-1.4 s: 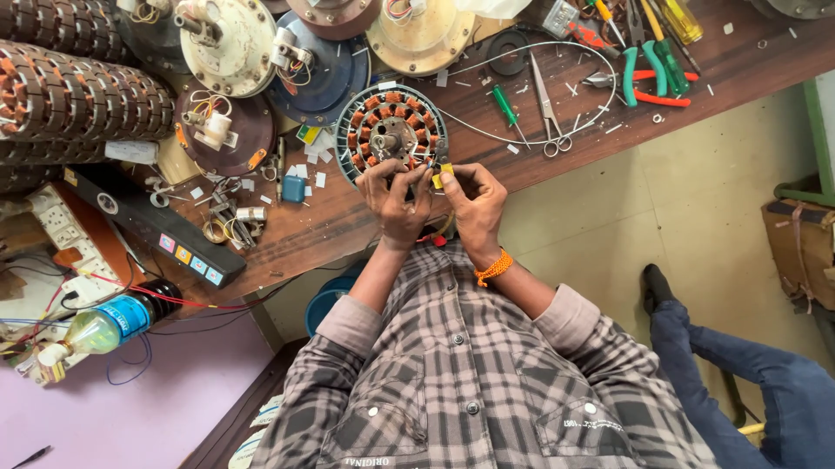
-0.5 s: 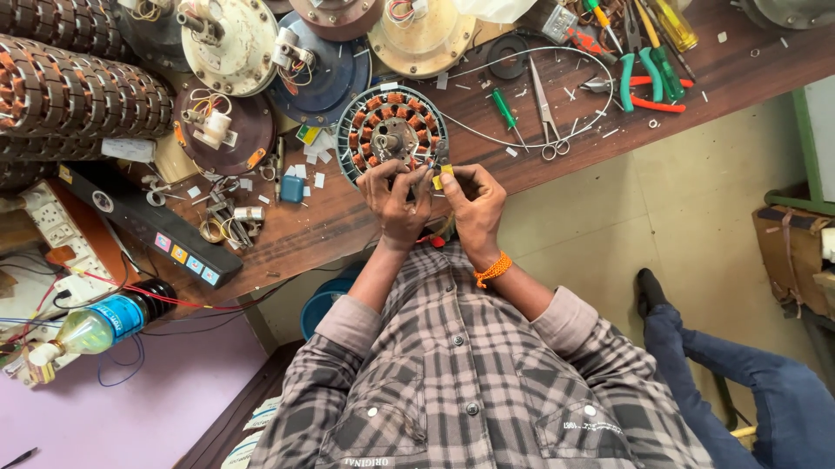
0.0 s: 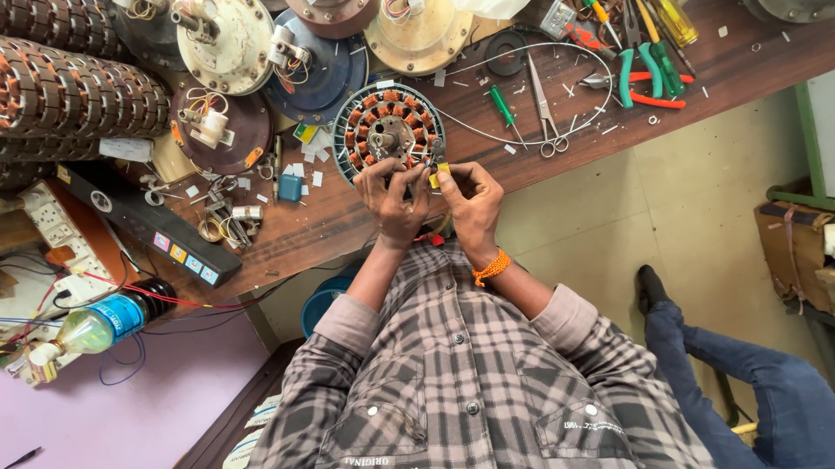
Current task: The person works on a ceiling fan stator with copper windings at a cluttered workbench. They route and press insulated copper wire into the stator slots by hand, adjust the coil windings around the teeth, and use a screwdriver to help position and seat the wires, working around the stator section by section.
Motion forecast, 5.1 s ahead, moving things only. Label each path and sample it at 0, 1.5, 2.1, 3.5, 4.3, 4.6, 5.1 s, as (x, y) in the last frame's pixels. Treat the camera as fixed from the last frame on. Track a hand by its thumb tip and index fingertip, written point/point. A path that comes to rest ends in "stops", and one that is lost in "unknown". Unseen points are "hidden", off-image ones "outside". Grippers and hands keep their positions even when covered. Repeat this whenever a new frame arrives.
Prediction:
yellow alligator clip with lead: (440, 172) (440, 175) (436, 177) (442, 173) (438, 173) (459, 162) (473, 176)
right hand: (441, 174)/(442, 171) (440, 175)/(441, 173) (438, 178)/(439, 177) (445, 172)/(444, 170) (442, 173)/(442, 170) (461, 160)/(458, 157) (467, 165)/(469, 165)

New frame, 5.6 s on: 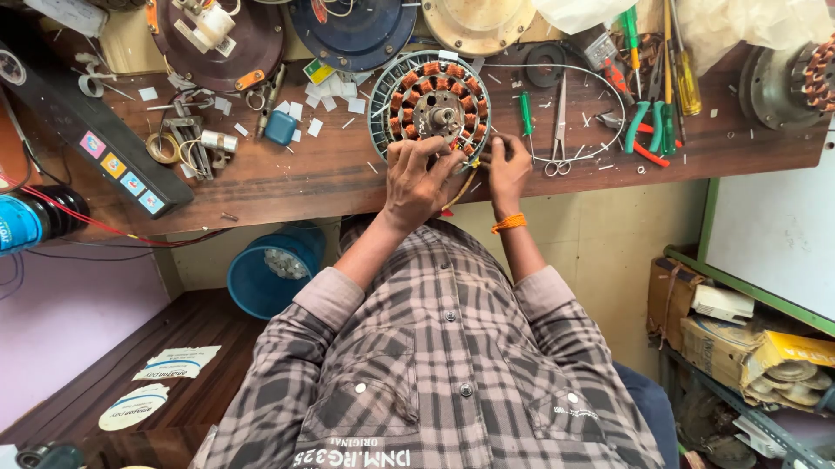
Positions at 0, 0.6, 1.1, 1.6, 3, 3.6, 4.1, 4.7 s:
yellow alligator clip with lead: (480, 162) (481, 162) (483, 163) (483, 163) (483, 163) (493, 149) (485, 169) (475, 171)
left hand: (457, 162)/(461, 152) (458, 162)/(459, 150) (458, 165)/(461, 154) (462, 163)/(462, 154) (462, 167)/(457, 161) (448, 164)/(446, 155) stops
right hand: (495, 125)/(491, 122) (481, 172)/(478, 157) (513, 156)/(496, 166) (489, 165)/(480, 156) (512, 155)/(499, 163) (485, 137)/(491, 134) (480, 170)/(480, 175) (471, 175)/(471, 174)

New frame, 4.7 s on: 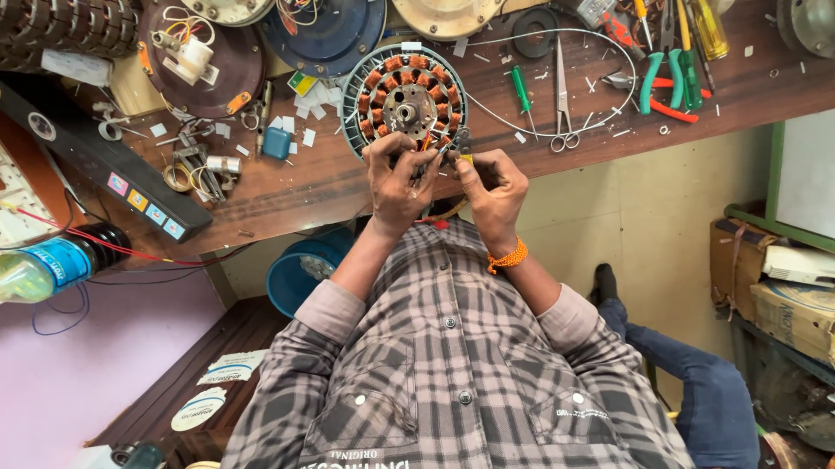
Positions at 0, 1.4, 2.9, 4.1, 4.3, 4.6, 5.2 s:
bunch of sleeved stator lead wires: (437, 142) (439, 141) (438, 139) (439, 137) (440, 135) (440, 134) (425, 157)
left hand: (440, 158)/(430, 151) (441, 156)/(431, 153) (440, 156)/(431, 152) (442, 155)/(434, 148) (443, 153)/(435, 148) (443, 152)/(434, 148) (419, 221)/(399, 220)
right hand: (462, 162)/(463, 161) (461, 162)/(464, 160) (460, 162)/(463, 161) (461, 161)/(464, 159) (462, 160)/(466, 159) (461, 159)/(465, 157) (457, 127)/(470, 133)

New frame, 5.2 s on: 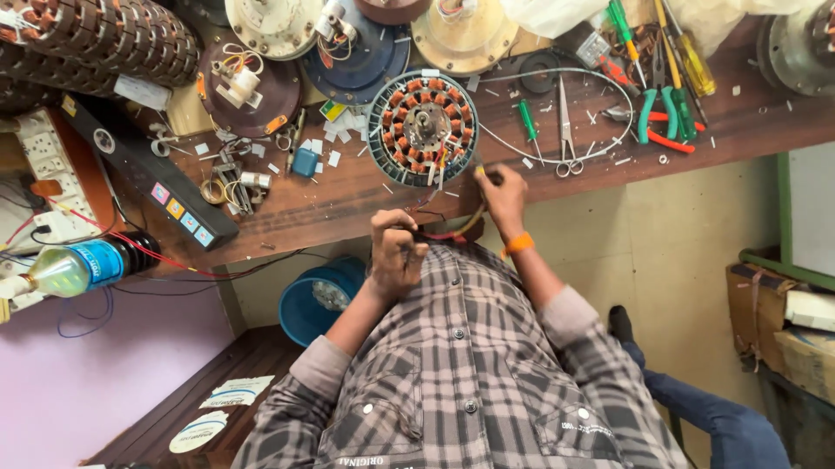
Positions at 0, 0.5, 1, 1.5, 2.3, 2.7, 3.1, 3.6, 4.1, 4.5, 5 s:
bunch of sleeved stator lead wires: (437, 169) (437, 169) (437, 169) (457, 187) (429, 179) (444, 162) (434, 156) (440, 163) (442, 162) (447, 162) (450, 164)
left hand: (433, 239)/(414, 237) (454, 253)/(440, 251) (434, 217)/(410, 188) (436, 238)/(429, 229) (402, 201)/(356, 163) (454, 189)/(443, 174) (432, 176)/(430, 160) (425, 180)/(440, 171) (436, 177)/(446, 171) stops
right hand: (470, 155)/(482, 161) (516, 199)/(507, 193) (540, 232)/(530, 229) (545, 226)/(538, 221) (506, 225)/(496, 224) (501, 224)/(491, 223) (516, 229)/(505, 226) (525, 221)/(514, 218) (522, 208)/(512, 208) (473, 179)/(477, 166) (481, 184)/(482, 172)

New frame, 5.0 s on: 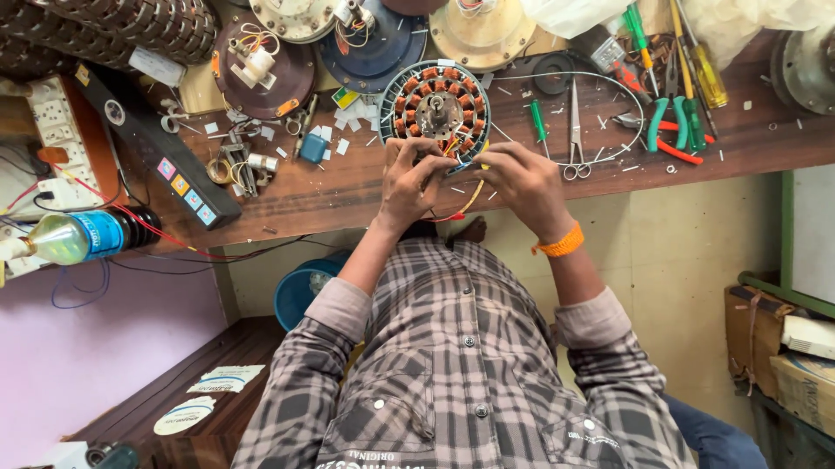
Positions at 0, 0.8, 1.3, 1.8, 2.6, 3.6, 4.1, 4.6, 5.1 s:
left hand: (444, 168)/(453, 161) (449, 169)/(456, 162) (451, 173)/(460, 162) (459, 176)/(459, 155) (392, 182)/(398, 173) (384, 328)/(408, 290) (394, 311)/(404, 289) (432, 322)/(431, 316) (389, 297)/(389, 285)
right hand: (484, 174)/(486, 162) (494, 155)/(496, 159) (491, 159)/(494, 156) (529, 148)/(523, 159) (625, 206)/(605, 202) (526, 315)/(541, 291) (591, 306)/(576, 311) (615, 260)/(611, 269) (581, 310)/(572, 316)

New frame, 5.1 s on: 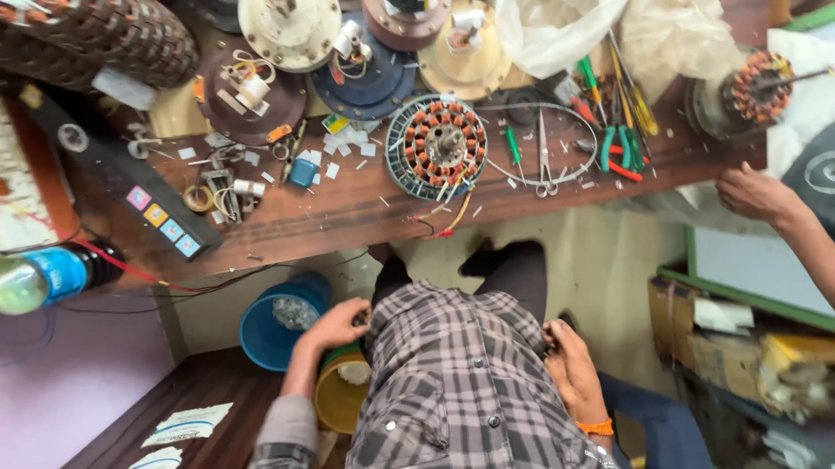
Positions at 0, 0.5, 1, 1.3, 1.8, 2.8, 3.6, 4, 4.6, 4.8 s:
bunch of sleeved stator lead wires: (449, 189) (449, 189) (449, 189) (458, 180) stops
left hand: (379, 322)/(378, 309) (398, 262)/(395, 253) (405, 257)/(401, 248) (456, 202)/(453, 186) (450, 191)/(453, 180) (449, 197)/(450, 192) stops
right hand: (554, 316)/(547, 323) (590, 340)/(588, 329) (517, 205)/(514, 197) (495, 184)/(488, 177) (474, 182)/(469, 186) (480, 195)/(472, 194) (471, 193)/(474, 195) (479, 197)/(481, 192) (478, 192)/(480, 196) (504, 193)/(486, 202)

